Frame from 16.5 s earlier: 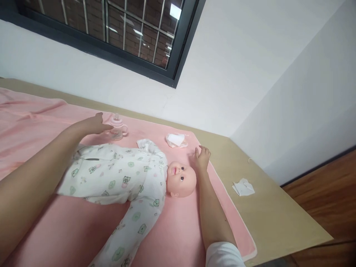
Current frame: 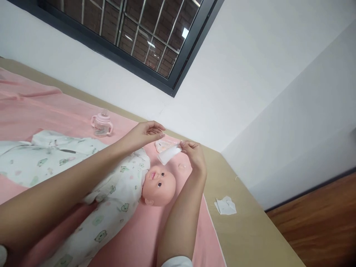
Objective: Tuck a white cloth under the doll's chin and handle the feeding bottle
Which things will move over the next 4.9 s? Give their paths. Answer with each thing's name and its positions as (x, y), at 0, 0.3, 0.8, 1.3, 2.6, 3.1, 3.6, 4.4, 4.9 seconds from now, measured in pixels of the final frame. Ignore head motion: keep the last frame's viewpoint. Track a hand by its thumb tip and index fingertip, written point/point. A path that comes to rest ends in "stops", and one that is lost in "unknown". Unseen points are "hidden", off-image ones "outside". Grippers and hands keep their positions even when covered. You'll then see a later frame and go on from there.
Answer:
white cloth wipe: (169, 154) (165, 168) (150, 167) (149, 149) (139, 183) (139, 185) (138, 181) (144, 173) (145, 171)
left hand: (166, 136)/(165, 130) (159, 158)/(167, 148) (149, 161)/(147, 162) (154, 137)/(156, 139) (149, 175)/(143, 170) (147, 175)/(147, 174) (146, 170)/(143, 165) (150, 165)/(157, 164) (153, 162)/(157, 161)
right hand: (181, 140)/(179, 147) (169, 140)/(177, 156) (162, 154)/(171, 146) (156, 136)/(166, 116) (167, 157)/(164, 154) stops

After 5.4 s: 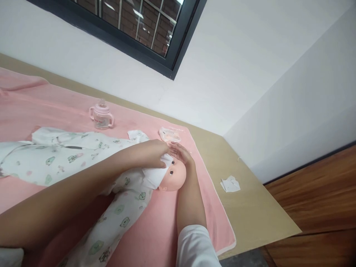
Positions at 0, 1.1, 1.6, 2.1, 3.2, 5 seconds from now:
white cloth wipe: hidden (155, 165) (153, 164) (151, 172) (152, 162) hidden
right hand: (174, 145)/(172, 142) (173, 146)/(172, 142) (174, 145)/(172, 142) (174, 145)/(172, 142) (173, 146)/(172, 142) (179, 136)/(177, 131)

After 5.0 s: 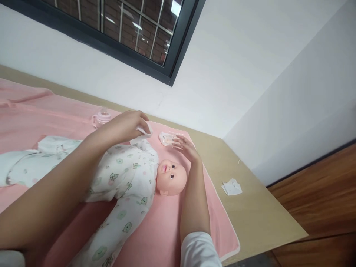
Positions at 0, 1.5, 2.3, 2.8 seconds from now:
white cloth wipe: hidden (181, 141) (173, 135) (171, 137)
right hand: (178, 140)/(177, 136) (188, 138)/(187, 140) (176, 136)/(176, 129) (191, 141)/(189, 140)

